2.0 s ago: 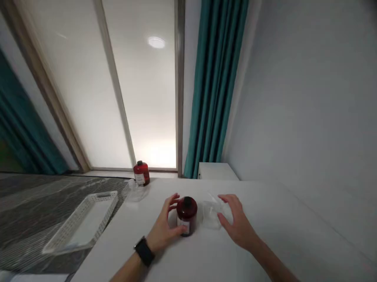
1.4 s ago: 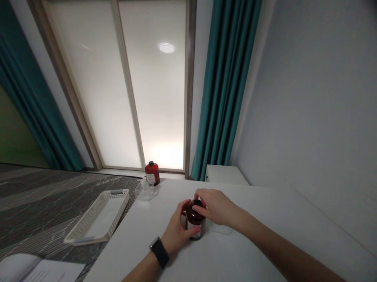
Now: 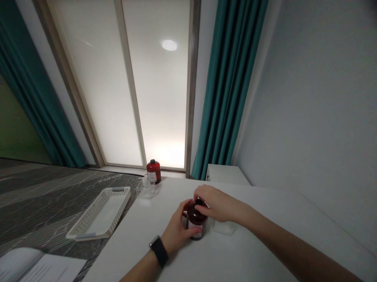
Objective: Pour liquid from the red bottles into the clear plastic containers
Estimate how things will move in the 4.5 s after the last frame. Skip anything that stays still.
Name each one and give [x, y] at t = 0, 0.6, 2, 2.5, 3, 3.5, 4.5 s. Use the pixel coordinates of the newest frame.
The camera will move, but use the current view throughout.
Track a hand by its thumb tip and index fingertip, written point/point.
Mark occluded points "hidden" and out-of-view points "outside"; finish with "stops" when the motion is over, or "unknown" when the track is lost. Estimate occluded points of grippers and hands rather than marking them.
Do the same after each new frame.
small black bottle cap: [199, 203] [200, 204] [199, 202] [199, 204] [197, 192] [200, 197] [244, 215]
right hand: [198, 207]/[195, 205] [201, 209]/[194, 207] [199, 207]/[194, 206] [202, 206]/[193, 207] [201, 195]/[193, 195] [205, 202]/[200, 197] [247, 219]/[244, 213]

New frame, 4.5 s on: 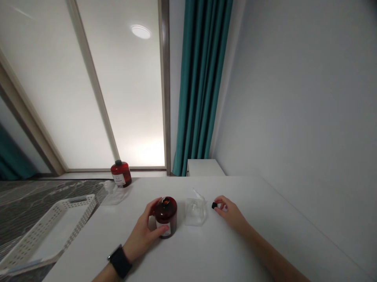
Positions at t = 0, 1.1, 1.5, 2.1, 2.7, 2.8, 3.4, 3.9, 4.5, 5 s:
red bottle with white label: [166, 218] [167, 218] [166, 219] [165, 221] [169, 231] [175, 235] [220, 234] [207, 221] [194, 219] [193, 218]
small black bottle cap: [214, 205] [212, 198] stops
clear plastic container: [196, 211] [196, 211] [196, 211] [196, 211] [196, 211] [196, 211] [194, 214] [179, 214] [162, 219] [162, 223]
left hand: [165, 224]/[161, 199] [165, 224]/[161, 200] [165, 228]/[162, 200] [161, 241]/[164, 210] [151, 214]/[153, 213] [153, 216]/[156, 215] [193, 229]/[195, 201] [177, 223]/[178, 202] [161, 225]/[162, 206] [161, 231]/[163, 209]
right hand: [217, 208]/[214, 203] [215, 201]/[212, 191] [189, 211]/[185, 197] [165, 228]/[171, 201] [166, 247]/[170, 212] [174, 251]/[177, 214] [220, 246]/[220, 213] [208, 232]/[209, 206] [194, 228]/[197, 201] [186, 220]/[202, 203]

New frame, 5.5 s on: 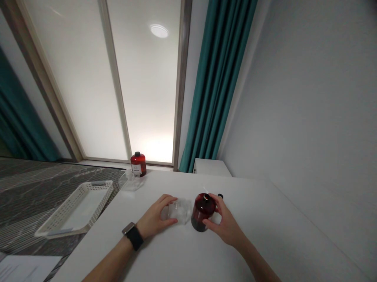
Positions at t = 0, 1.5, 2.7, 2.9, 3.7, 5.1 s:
clear plastic container: [180, 211] [179, 212] [173, 209] [172, 207] [173, 210] [174, 216]
left hand: [175, 219]/[179, 201] [175, 220]/[179, 201] [174, 219]/[174, 193] [175, 219]/[171, 189] [176, 227]/[178, 199] [179, 235]/[180, 203]
right hand: [206, 220]/[207, 197] [194, 214]/[209, 198] [194, 215]/[204, 195] [195, 218]/[204, 195] [202, 228]/[196, 198] [209, 233]/[197, 209]

